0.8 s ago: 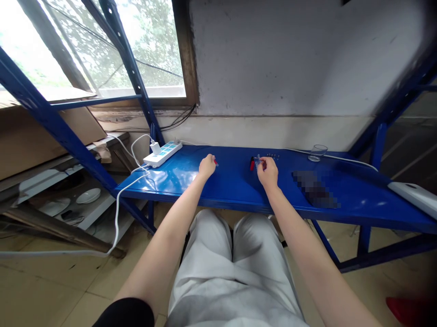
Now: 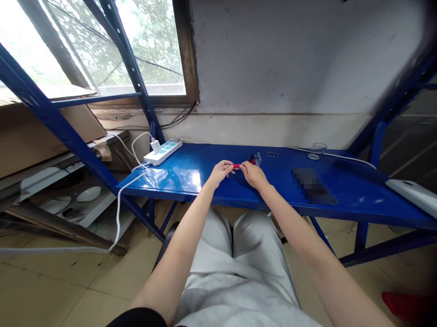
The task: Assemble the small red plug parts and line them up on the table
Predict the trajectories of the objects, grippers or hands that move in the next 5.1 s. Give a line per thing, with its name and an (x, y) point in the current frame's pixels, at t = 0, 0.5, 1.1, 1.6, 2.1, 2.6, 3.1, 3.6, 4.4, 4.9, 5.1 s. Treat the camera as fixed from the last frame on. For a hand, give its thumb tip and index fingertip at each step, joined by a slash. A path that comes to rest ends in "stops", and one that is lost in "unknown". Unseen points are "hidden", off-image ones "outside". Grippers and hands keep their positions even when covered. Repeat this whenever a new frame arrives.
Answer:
red plug sleeve: (236, 167) (235, 168) (234, 167) (231, 165) (233, 168) (236, 171) (250, 165) stops
clear plastic tube: (239, 167) hidden hidden (235, 162) hidden hidden hidden hidden (259, 168) stops
left hand: (234, 166)/(232, 165) (234, 166)/(232, 165) (232, 164)/(230, 165) (229, 162)/(228, 164) (231, 164)/(234, 167) (235, 168)/(234, 168) (231, 165)/(230, 166) (231, 165)/(231, 167) (231, 166)/(231, 167) (234, 167)/(235, 167) (245, 172)/(248, 163)
right hand: (241, 167)/(241, 168) (240, 168)/(240, 171) (239, 169)/(237, 166) (241, 167)/(238, 165) (237, 171)/(234, 170) (237, 173)/(234, 172) (248, 168)/(250, 170) (254, 169)/(256, 172) (256, 169)/(259, 173) stops

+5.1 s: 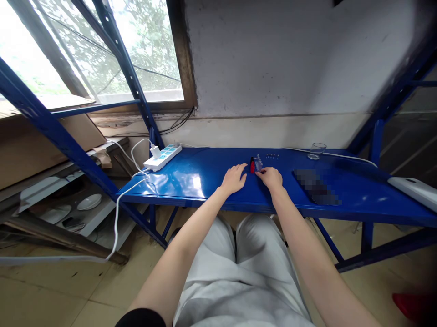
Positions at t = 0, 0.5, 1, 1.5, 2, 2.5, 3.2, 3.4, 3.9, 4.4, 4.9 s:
red plug sleeve: (252, 168) (252, 168) (241, 165) (244, 167) (250, 167) (246, 170) (242, 168) (241, 167) (210, 161) (205, 164) (205, 164)
clear plastic tube: (259, 170) (260, 169) (255, 168) (250, 171) (250, 170) (246, 171) (244, 169) (244, 168) (210, 160) (205, 164) (205, 164)
left hand: (246, 174)/(249, 165) (251, 172)/(256, 165) (239, 166)/(241, 163) (239, 166)/(242, 163) (247, 170)/(250, 163) (244, 168)/(244, 167) (245, 170)/(244, 171) (245, 169)/(243, 170) (212, 166)/(210, 167) (207, 169)/(205, 170) (210, 170)/(206, 172)
right hand: (256, 172)/(260, 173) (258, 172)/(260, 173) (254, 171)/(254, 173) (250, 174)/(251, 176) (249, 173)/(250, 174) (245, 172)/(247, 175) (247, 171)/(245, 171) (246, 172)/(245, 169) (244, 172)/(243, 169) (249, 168)/(245, 169) (271, 162)/(271, 159)

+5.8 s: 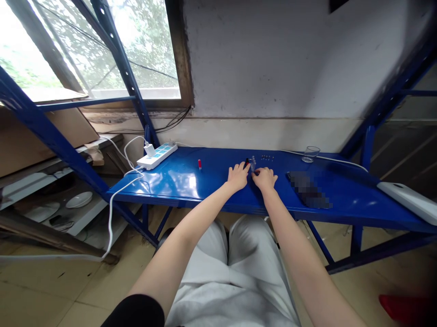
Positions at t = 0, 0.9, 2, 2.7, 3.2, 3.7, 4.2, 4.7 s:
red plug sleeve: (246, 166) (233, 168) (237, 169) (240, 166) (241, 171) (241, 172) (228, 161) (206, 164)
clear plastic tube: (254, 169) (253, 170) (243, 171) (242, 170) (242, 172) (240, 171) (228, 164) (206, 168)
left hand: (246, 173)/(250, 165) (232, 168)/(232, 167) (233, 169)/(233, 168) (237, 173)/(239, 161) (237, 171)/(240, 166) (237, 171)/(239, 170) (227, 157)/(227, 157) (205, 160)/(207, 160)
right hand: (254, 173)/(255, 172) (253, 173)/(254, 173) (246, 174)/(246, 175) (245, 174)/(246, 176) (243, 173)/(244, 174) (243, 173)/(243, 175) (240, 170)/(240, 168) (241, 171)/(240, 171)

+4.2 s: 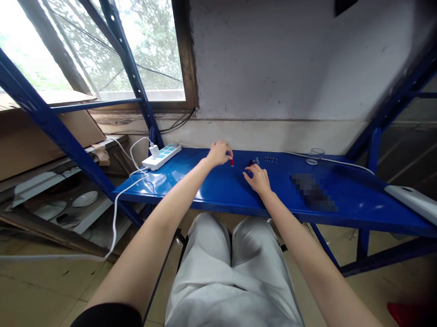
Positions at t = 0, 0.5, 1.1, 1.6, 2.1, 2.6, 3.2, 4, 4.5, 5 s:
red plug sleeve: (232, 163) (210, 165) stops
red plug sleeve: (251, 167) (251, 167) (251, 167) (251, 167) (251, 167) (251, 167) (251, 167) (242, 169) (234, 168) (234, 168)
clear plastic tube: (232, 165) (210, 169) stops
left hand: (231, 158)/(231, 158) (209, 161)/(211, 161) (206, 161)/(208, 162) (207, 161)/(208, 162) (207, 161)/(208, 161) (224, 157)/(226, 157) (249, 173)/(254, 162) (241, 170)/(242, 170) (232, 168)/(231, 168) (232, 169)/(231, 168)
right hand: (244, 171)/(244, 170) (245, 172)/(244, 173) (245, 172)/(244, 173) (246, 172)/(245, 173) (246, 172)/(245, 173) (265, 167)/(262, 167) (260, 175)/(255, 174) (256, 176)/(253, 172) stops

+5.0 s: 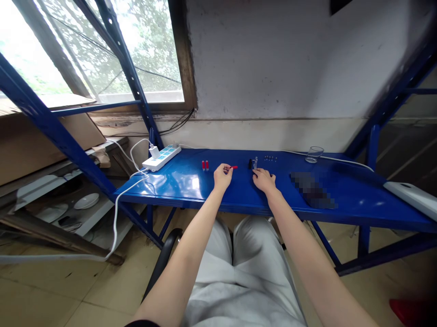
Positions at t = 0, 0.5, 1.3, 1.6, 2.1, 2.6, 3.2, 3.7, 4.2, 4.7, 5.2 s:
red plug sleeve: (234, 167) (234, 168) (235, 167) (240, 168) (239, 169) (240, 171) (241, 169) (215, 165) (211, 165) stops
clear plastic tube: (255, 169) (243, 166) (242, 167) (243, 168) (241, 170) (240, 170) (241, 169) (215, 169) (211, 168) stops
left hand: (232, 168)/(231, 168) (232, 168)/(231, 168) (232, 168)/(233, 165) (236, 169)/(237, 164) (237, 169)/(236, 167) (237, 169)/(236, 168) (237, 166)/(238, 165) (214, 162)/(215, 162) (210, 162)/(211, 162) stops
right hand: (255, 174)/(252, 170) (248, 169)/(246, 169) (248, 168)/(246, 168) (246, 170)/(244, 166) (243, 174)/(240, 169) stops

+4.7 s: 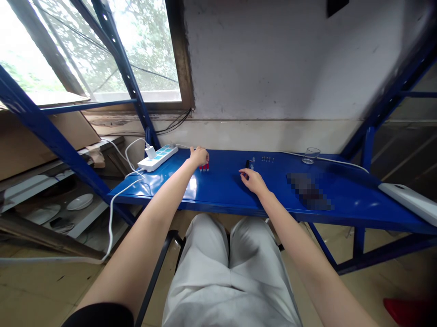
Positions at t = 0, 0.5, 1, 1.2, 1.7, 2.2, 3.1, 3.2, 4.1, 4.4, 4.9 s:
black plug sleeve: hidden hidden hidden (247, 166) (246, 165) (242, 168) (234, 170) (234, 169) (233, 169) (234, 168) (240, 170)
clear plastic tube: hidden hidden hidden (252, 167) (252, 168) (252, 167) (246, 167) (246, 164) (242, 168) stops
left hand: (206, 163)/(208, 163) (207, 163)/(208, 163) (223, 158)/(225, 155) (236, 167)/(242, 159) (246, 171)/(249, 160) (241, 168)/(242, 168) (231, 170)/(229, 170) (231, 170)/(229, 170) (230, 170)/(229, 169) (230, 170)/(230, 165) (235, 173)/(235, 164)
right hand: (242, 176)/(237, 172) (242, 176)/(238, 172) (251, 172)/(247, 171) (258, 172)/(254, 171) (254, 175)/(250, 172) (250, 173)/(250, 170) (247, 173)/(244, 172) (248, 170)/(245, 170) (249, 167)/(248, 168) stops

